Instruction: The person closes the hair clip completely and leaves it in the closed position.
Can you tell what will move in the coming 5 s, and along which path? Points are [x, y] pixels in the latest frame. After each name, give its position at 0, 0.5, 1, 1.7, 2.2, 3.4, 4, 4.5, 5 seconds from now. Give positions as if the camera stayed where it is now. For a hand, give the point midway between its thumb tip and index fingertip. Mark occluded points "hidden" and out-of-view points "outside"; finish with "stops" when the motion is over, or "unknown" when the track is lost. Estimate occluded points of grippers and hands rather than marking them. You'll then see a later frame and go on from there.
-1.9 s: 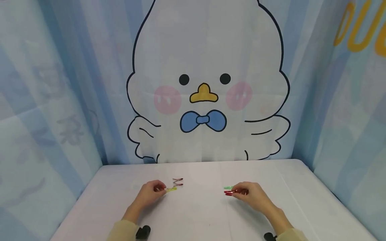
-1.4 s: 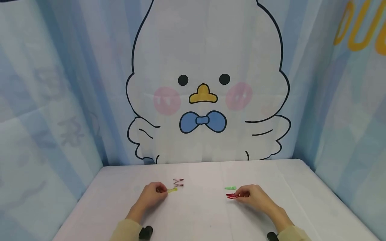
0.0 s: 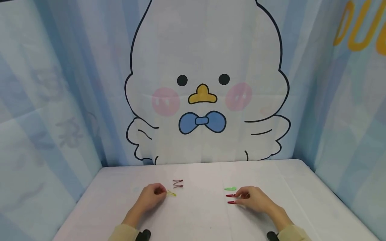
yellow snap hair clip: [171, 193] [175, 194] [180, 193] [189, 193] [196, 195] [204, 198] stops
left hand: [167, 192] [171, 192] [176, 191] [186, 192] [191, 193] [201, 196] stops
right hand: [236, 198] [238, 196] [236, 192] [231, 193] [222, 196] [209, 197] stops

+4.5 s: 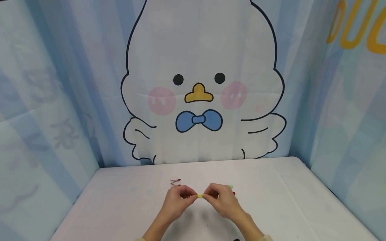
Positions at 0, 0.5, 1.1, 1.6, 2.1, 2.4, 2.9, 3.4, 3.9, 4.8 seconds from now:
yellow snap hair clip: [200, 196] [201, 196] [204, 196] [212, 191] [223, 194] [227, 198] [231, 202] [232, 205] [232, 208] [232, 209]
left hand: [197, 195] [198, 195] [199, 193] [183, 184] [169, 183] [167, 183] [168, 183] [169, 183] stops
right hand: [204, 196] [205, 196] [206, 195] [216, 192] [225, 195] [229, 197] [234, 203] [234, 205] stops

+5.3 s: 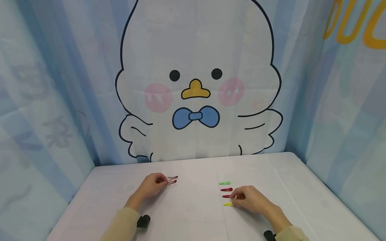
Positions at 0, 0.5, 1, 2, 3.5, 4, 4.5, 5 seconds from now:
red snap hair clip: [172, 182] [172, 183] [173, 185] [181, 187] [199, 193] stops
left hand: [169, 181] [168, 183] [169, 183] [177, 185] [195, 191] stops
right hand: [232, 201] [232, 196] [231, 191] [226, 184] [203, 192] stops

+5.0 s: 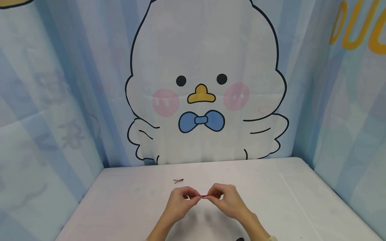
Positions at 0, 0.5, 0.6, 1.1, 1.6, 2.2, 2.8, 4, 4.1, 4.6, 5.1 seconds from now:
red snap hair clip: [204, 196] [205, 196] [204, 195] [205, 194] [205, 194] [206, 189] [211, 184] [213, 183] [213, 184] [215, 185] [215, 188]
left hand: [201, 195] [202, 195] [201, 195] [200, 193] [202, 193] [195, 192] [184, 191] [173, 180] stops
right hand: [208, 196] [209, 195] [208, 195] [207, 195] [209, 194] [211, 190] [215, 185] [216, 183] [217, 183] [218, 184] [219, 186]

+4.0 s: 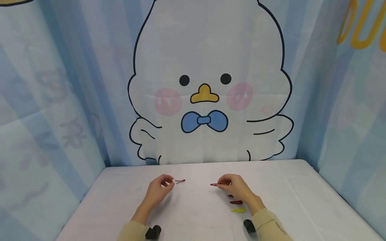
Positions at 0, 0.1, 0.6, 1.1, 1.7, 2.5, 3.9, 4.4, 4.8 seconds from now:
red snap hair clip: [180, 181] [180, 181] [180, 181] [180, 181] [180, 181] [181, 181] [188, 180] [191, 186] [195, 190]
left hand: [175, 180] [175, 180] [175, 179] [176, 179] [176, 180] [177, 180] [185, 180] [187, 185] [191, 187]

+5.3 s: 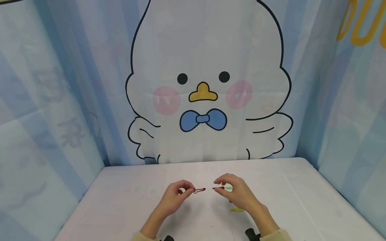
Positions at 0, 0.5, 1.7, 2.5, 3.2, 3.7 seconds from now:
red snap hair clip: [200, 190] [204, 191] [203, 191] [204, 190] [202, 191] [210, 187]
right hand: [215, 186] [208, 190] [208, 190] [207, 189] [207, 191] [214, 188]

